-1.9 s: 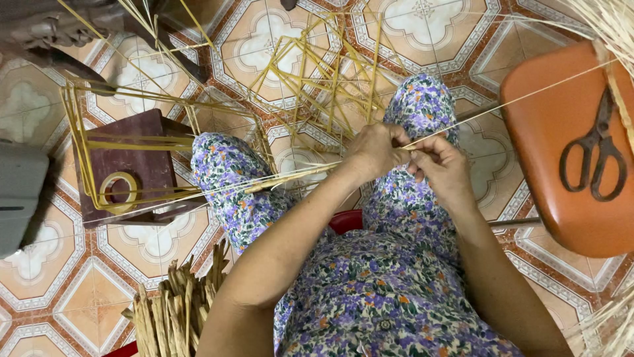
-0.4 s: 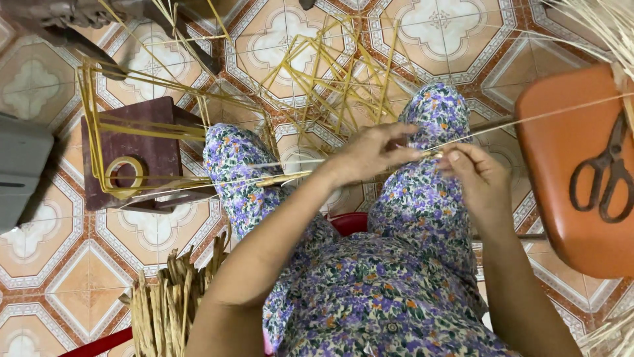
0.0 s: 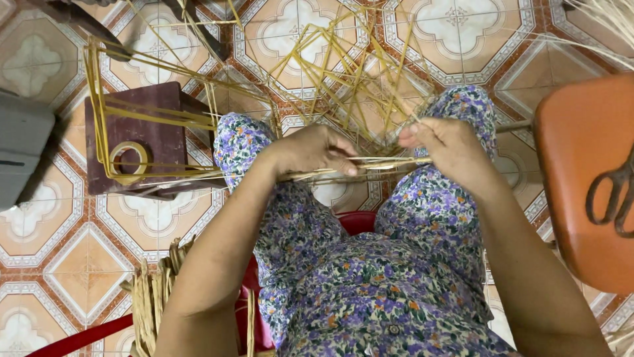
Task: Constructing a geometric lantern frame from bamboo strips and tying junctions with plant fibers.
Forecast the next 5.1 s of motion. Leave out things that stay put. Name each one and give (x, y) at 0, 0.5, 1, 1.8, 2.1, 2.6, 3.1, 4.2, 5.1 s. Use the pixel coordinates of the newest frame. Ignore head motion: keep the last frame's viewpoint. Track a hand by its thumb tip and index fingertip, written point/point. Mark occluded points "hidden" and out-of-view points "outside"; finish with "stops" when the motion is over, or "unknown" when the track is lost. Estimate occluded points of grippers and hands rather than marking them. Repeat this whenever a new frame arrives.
yellow rectangular frame with white reeds: (362, 169) (350, 173) (338, 186) (324, 201) (319, 193) (314, 119) (335, 99) (342, 93) (340, 99)
left hand: (358, 168)/(359, 161) (349, 103)/(331, 93) (284, 187)/(251, 185) (256, 188)/(257, 188) (272, 233)/(265, 213) (274, 216)/(237, 188) (353, 184)/(347, 182) (350, 136)/(357, 153) (352, 86)/(334, 111)
right hand: (417, 126)/(404, 133) (392, 152)/(392, 163) (350, 183)/(347, 189) (315, 220)/(311, 230) (319, 251)/(312, 252) (347, 191)/(336, 183) (363, 173)/(357, 159) (350, 113)/(342, 119) (341, 118)/(340, 98)

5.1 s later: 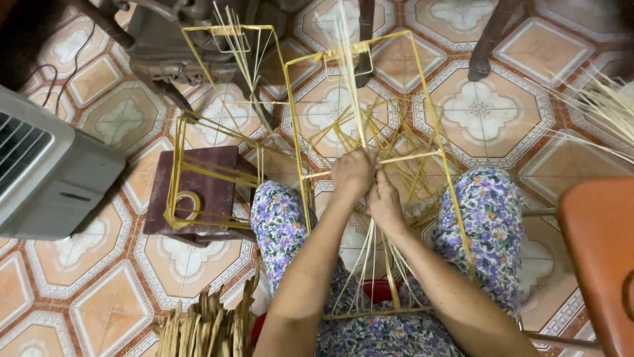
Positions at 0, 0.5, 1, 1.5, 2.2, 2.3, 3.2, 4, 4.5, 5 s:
yellow rectangular frame with white reeds: (371, 164) (305, 143) (351, 164) (383, 210) (378, 213) (378, 212) (377, 213) stops
tan dried fiber strip: outside outside outside (507, 246) (447, 252) (447, 248) (479, 240) (397, 179) (427, 159) (447, 195)
left hand: (383, 154)/(365, 174) (322, 121)/(307, 139) (364, 159)/(349, 160) (380, 199)/(379, 201) (392, 192)/(381, 210) (391, 188)/(382, 200) (395, 183)/(395, 185) (410, 182)/(415, 193) (405, 175)/(414, 171) (397, 202)/(400, 196)
right hand: (372, 181)/(371, 163) outside/(633, 204) outside (530, 258)/(524, 242) (417, 216)/(413, 209) (415, 219)/(411, 211) (416, 184)/(411, 185) (394, 170)/(391, 161) (410, 188)/(413, 179) (403, 197)/(405, 188)

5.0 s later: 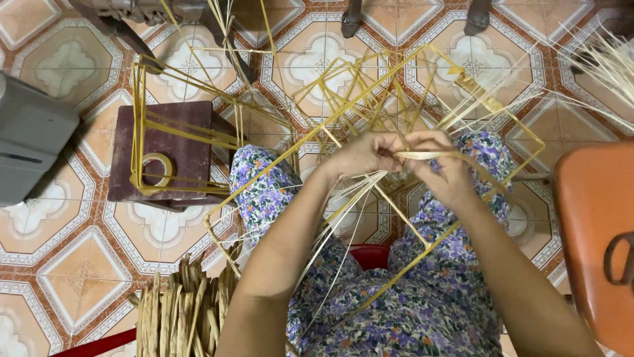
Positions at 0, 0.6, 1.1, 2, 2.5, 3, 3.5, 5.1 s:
yellow rectangular frame with white reeds: (376, 183) (376, 182) (375, 183) (376, 182) (373, 181) (374, 181) (374, 173) (394, 177)
tan dried fiber strip: (461, 159) (454, 155) (458, 148) (442, 172) (458, 169) (384, 222) (344, 201) (385, 219)
black scissors: (620, 258) (620, 258) (620, 258) (620, 258) (620, 258) (631, 234) hidden outside
left hand: (401, 169)/(404, 162) (396, 152)/(395, 142) (396, 147)/(389, 141) (383, 187)/(385, 180) (376, 163)/(375, 161) (357, 148)/(365, 150) (349, 132)/(362, 140) (422, 190)/(416, 180)
right hand: (408, 164)/(411, 154) (400, 148)/(396, 153) (401, 150)/(398, 154) (408, 142)/(409, 142) (497, 149)/(490, 132) (622, 254)/outside unknown

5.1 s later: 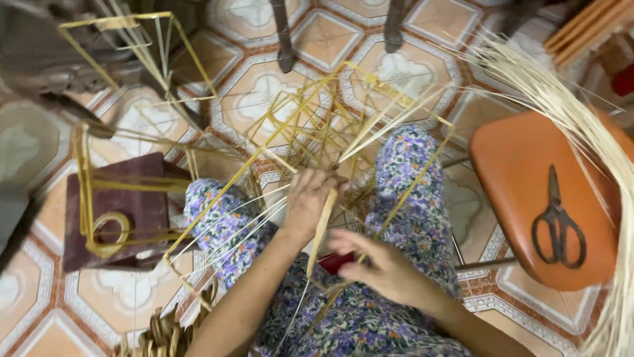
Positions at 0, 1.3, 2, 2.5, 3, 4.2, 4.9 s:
yellow rectangular frame with white reeds: (322, 183) (330, 158) (221, 135) (151, 121) (166, 134) (143, 128) (143, 128)
yellow rectangular frame: (173, 183) (173, 183) (173, 183) (180, 212) (192, 207) (228, 183) (270, 179)
tan dried fiber strip: (323, 223) (340, 148) hidden hidden hidden hidden hidden
left hand: (349, 189)/(342, 181) (330, 155)/(331, 154) (195, 127)/(161, 99) (59, 244)/(47, 242) (100, 244)/(93, 238) (145, 194)/(148, 187) (200, 197)/(214, 184)

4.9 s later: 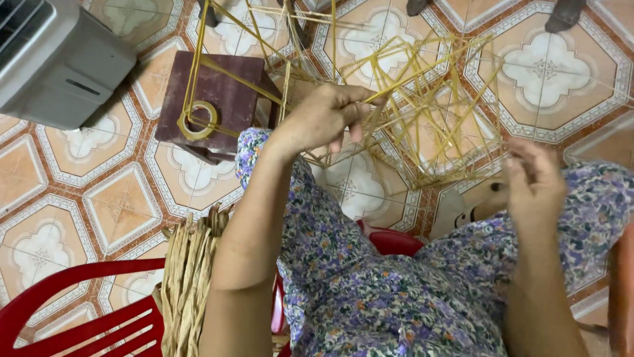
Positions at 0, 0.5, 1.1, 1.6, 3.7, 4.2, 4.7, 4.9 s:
yellow rectangular frame: (396, 124) (416, 150) (426, 161) (433, 190) hidden hidden (411, 197) (411, 197)
tan dried fiber strip: hidden hidden hidden hidden (204, 280) (190, 256) (204, 228) (352, 224)
left hand: (366, 106)/(380, 99) (422, 105)/(434, 105) (433, 115)/(433, 116) (409, 188)/(407, 178) (222, 234)/(212, 241) (172, 197)/(184, 189) (387, 182)/(389, 163) (480, 207)/(485, 184)
right hand: (506, 163)/(507, 145) (545, 128)/(566, 102) (543, 161)/(526, 160) (513, 202)/(502, 191) unknown

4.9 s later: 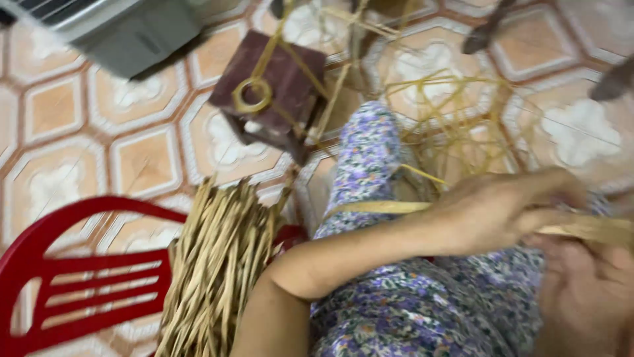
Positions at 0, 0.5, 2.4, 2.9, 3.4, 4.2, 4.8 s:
yellow rectangular frame: (436, 188) (436, 188) (436, 188) (436, 188) (436, 188) (436, 188) (477, 216)
tan dried fiber strip: (416, 208) (431, 218) (475, 153) (382, 160) (385, 153) (551, 262) (482, 236)
left hand: (567, 217)/(576, 197) (572, 231)/(568, 215) (386, 82)/(396, 89) (259, 38)/(253, 53) (356, 55)/(365, 60) (512, 229)/(518, 222) (403, 173)/(410, 160)
right hand: (558, 233)/(560, 220) (567, 228)/(567, 220) outside unknown

